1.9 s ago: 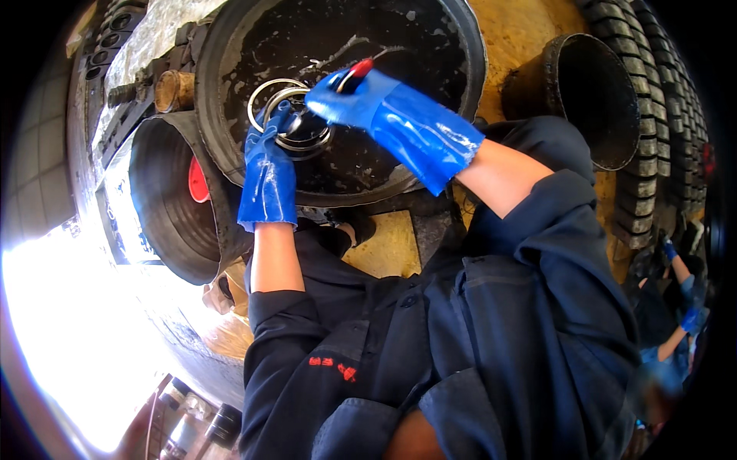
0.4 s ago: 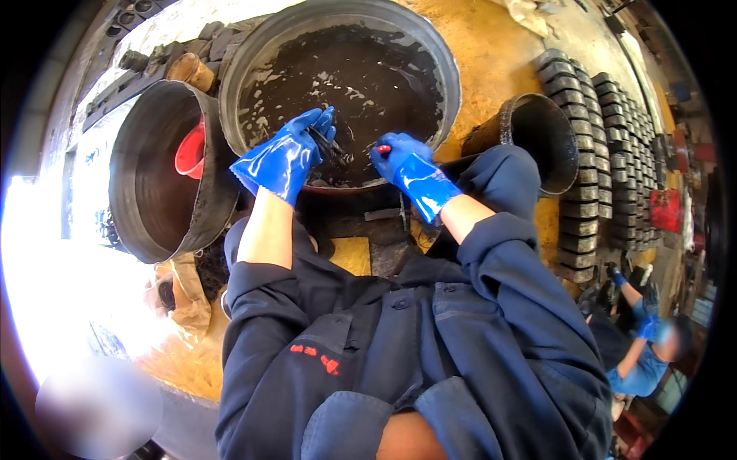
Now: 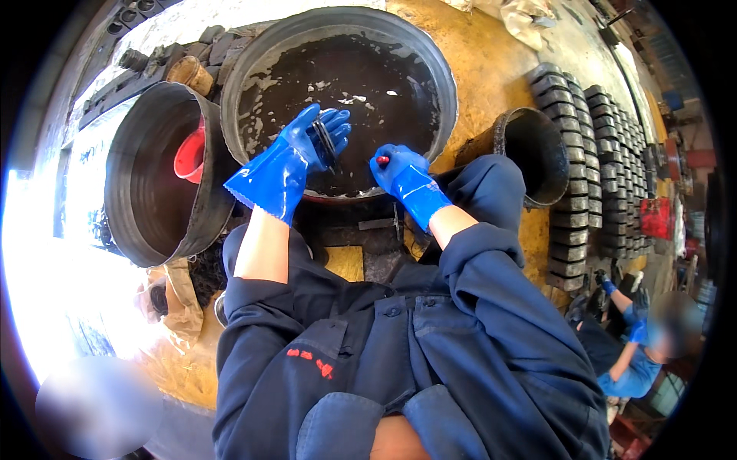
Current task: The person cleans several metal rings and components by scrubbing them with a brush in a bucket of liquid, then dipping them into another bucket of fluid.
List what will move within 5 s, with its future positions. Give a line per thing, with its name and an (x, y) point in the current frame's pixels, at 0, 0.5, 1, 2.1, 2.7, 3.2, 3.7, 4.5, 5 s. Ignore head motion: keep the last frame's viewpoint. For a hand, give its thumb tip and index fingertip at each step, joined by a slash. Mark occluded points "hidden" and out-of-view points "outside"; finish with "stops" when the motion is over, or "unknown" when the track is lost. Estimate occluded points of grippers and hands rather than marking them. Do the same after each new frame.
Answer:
brush with red-tipped handle: (382, 161) (380, 162) (373, 159) (366, 162) (379, 162) (379, 163) (373, 164) (361, 164) (363, 156)
bunch of shiny metal rings: (324, 144) (319, 146) (326, 128) (326, 148) (330, 154) (329, 143) (327, 155) (334, 168) (328, 159)
left hand: (315, 106)/(336, 109) (322, 121)/(337, 119) (321, 117)/(332, 111) (330, 150)/(337, 146) (340, 158)/(348, 153) (341, 150)/(347, 148) (340, 154)/(346, 151) (334, 171)/(337, 168) (332, 159)/(321, 161)

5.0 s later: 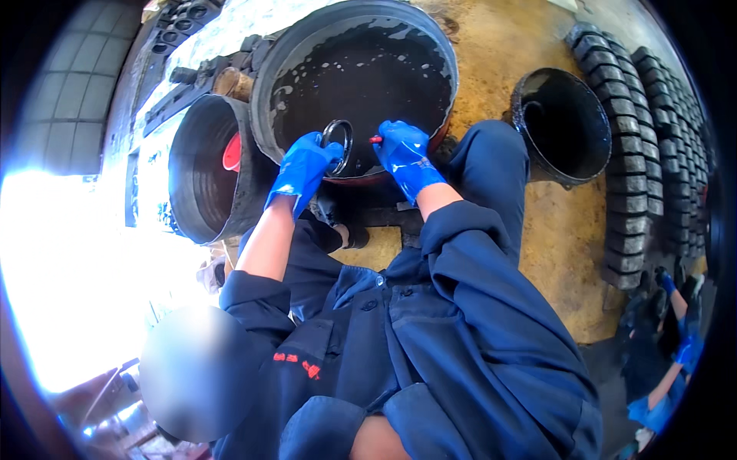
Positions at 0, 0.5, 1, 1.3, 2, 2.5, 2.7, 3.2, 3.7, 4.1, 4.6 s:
brush with red-tipped handle: (377, 140) (389, 143) (390, 142) (394, 142) (401, 125) (419, 129) (429, 131) (427, 139) (414, 146) (387, 140) (375, 151)
bunch of shiny metal rings: (336, 147) (334, 144) (327, 120) (294, 103) (226, 312) (270, 310) (183, 267) hidden hidden hidden hidden
left hand: (337, 146)/(333, 149) (329, 158)/(324, 150) (309, 123)/(308, 122) (277, 110)/(275, 110) (219, 310)/(223, 310) (258, 314)/(263, 307) (179, 269)/(186, 260) (163, 181)/(170, 172) (185, 136)/(194, 125) (312, 120)/(316, 116) (364, 147)/(365, 148)
right hand: (379, 140)/(386, 136) (385, 142)/(393, 138) (384, 139)/(396, 137) (386, 139)/(397, 137) (395, 134)/(405, 135) (405, 138)/(414, 140) (413, 141)/(421, 142) (409, 145)/(414, 144) (402, 148)/(407, 144) (379, 138)/(386, 137) (376, 157)/(384, 148)

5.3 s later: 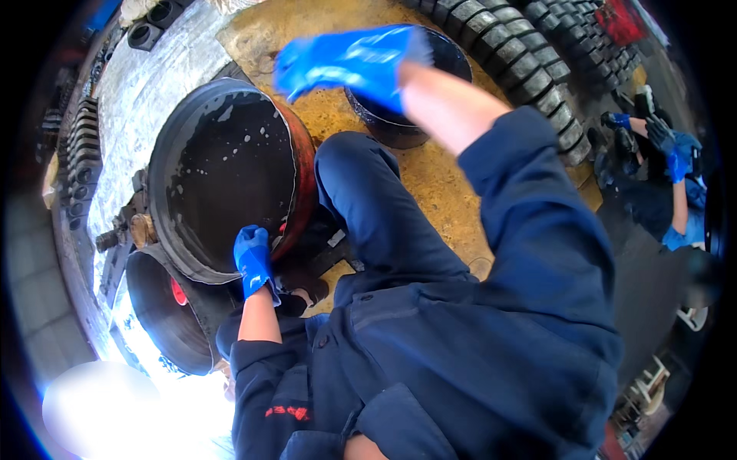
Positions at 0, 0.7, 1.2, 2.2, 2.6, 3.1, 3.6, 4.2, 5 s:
bunch of dark greasy metal rings: hidden hidden hidden (435, 74) (331, 56) (242, 222) (263, 230) (254, 222) (264, 213)
left hand: (260, 231)/(259, 228) (267, 234)/(265, 230) (270, 237)/(266, 237) (265, 229)/(261, 226) (245, 222)/(247, 215) (163, 253)/(163, 237) (160, 253)/(162, 236) (165, 242)/(166, 227) unknown
right hand: (283, 81)/(290, 80) (422, 75)/(428, 76) (436, 89)/(445, 93) (430, 70)/(437, 74) (327, 52)/(337, 50) (234, 219)/(244, 214) (254, 225)/(258, 220) (244, 222)/(248, 216) (249, 215)/(255, 207)

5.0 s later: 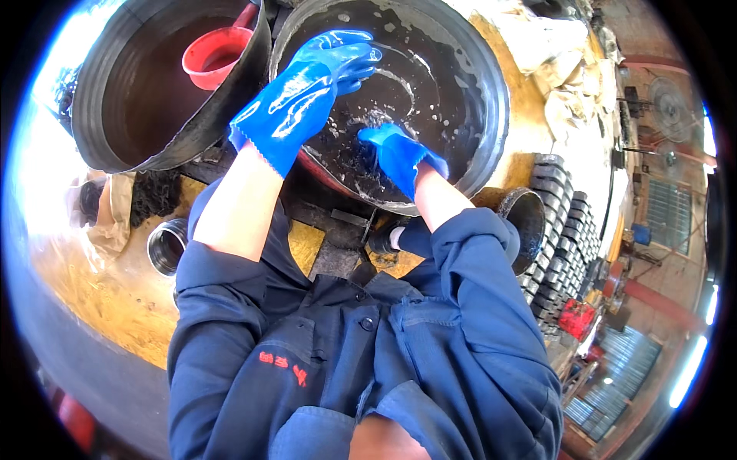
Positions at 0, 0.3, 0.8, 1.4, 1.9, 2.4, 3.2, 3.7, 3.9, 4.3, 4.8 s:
bunch of dark greasy metal rings: (366, 149) (363, 169) (359, 158) (370, 130) (372, 132) (377, 139) (377, 131) (383, 125) (367, 150) (377, 137) (374, 138)
right hand: (360, 134)/(360, 131) (372, 159)/(359, 152) (360, 155)/(359, 142) (360, 129)/(357, 129) (367, 135)/(363, 124) (364, 136)/(361, 132) (367, 133)/(366, 126) (368, 141)/(365, 134) (358, 138)/(354, 128) (369, 141)/(367, 135) (367, 150)/(367, 134)

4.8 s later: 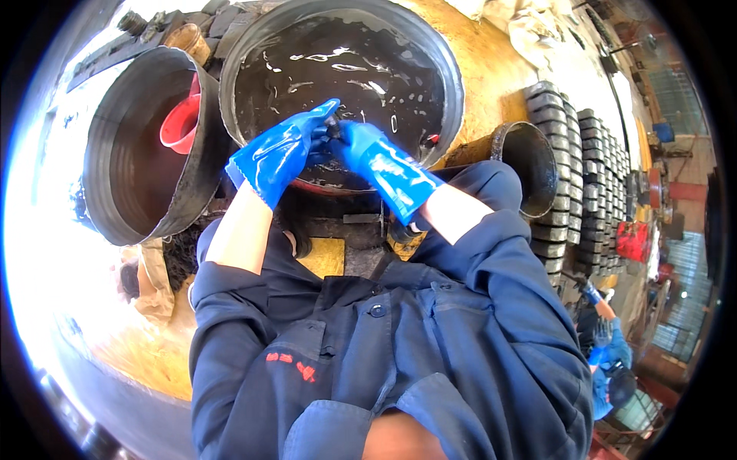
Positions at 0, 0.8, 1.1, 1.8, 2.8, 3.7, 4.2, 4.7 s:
brush with red-tipped handle: (430, 143) (408, 141) (400, 140) (364, 88) (387, 100) (350, 126) (362, 127) (367, 123)
bunch of dark greasy metal rings: (332, 132) (326, 89) (314, 88) (312, 124) (328, 118) (303, 131) (332, 140) hidden
left hand: (329, 108)/(339, 118) (307, 87)/(316, 76) (300, 86)/(307, 75) (310, 118)/(311, 104) (329, 119)/(328, 105) (302, 94)/(305, 105) (313, 133)/(333, 127) (298, 139)/(291, 128)
right hand: (334, 145)/(331, 132) (434, 155)/(428, 145) (415, 145)/(410, 139) (369, 78)/(365, 75) (380, 93)/(371, 107) (332, 126)/(331, 126) (361, 137)/(362, 137) (373, 135)/(374, 132)

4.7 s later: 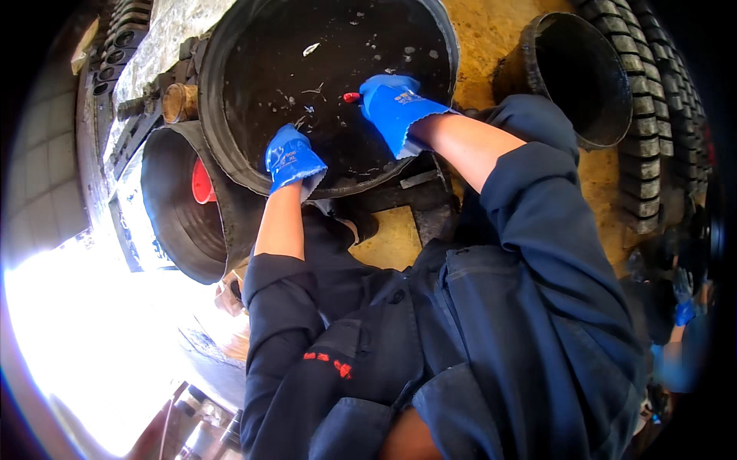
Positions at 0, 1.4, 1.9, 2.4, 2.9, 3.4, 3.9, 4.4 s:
brush with red-tipped handle: (355, 98) (299, 88) (354, 72) (345, 50) (346, 63) (315, 61) (340, 72) (286, 90)
bunch of dark greasy metal rings: hidden (278, 133) (294, 129) (301, 123) (293, 126) (285, 129) (274, 118) (296, 134)
left hand: (303, 144)/(293, 134) (279, 139)/(283, 123) (283, 127)/(277, 116) (309, 126)/(313, 117) (308, 141)/(301, 135) (286, 137)/(285, 122) (275, 134)/(264, 117) (289, 131)/(282, 113)
right hand: (370, 104)/(373, 98) (280, 100)/(282, 98) (333, 85)/(347, 93) (329, 57)/(339, 68) (336, 74)/(349, 73) (298, 67)/(304, 75) (322, 79)/(332, 87) (279, 100)/(290, 104)

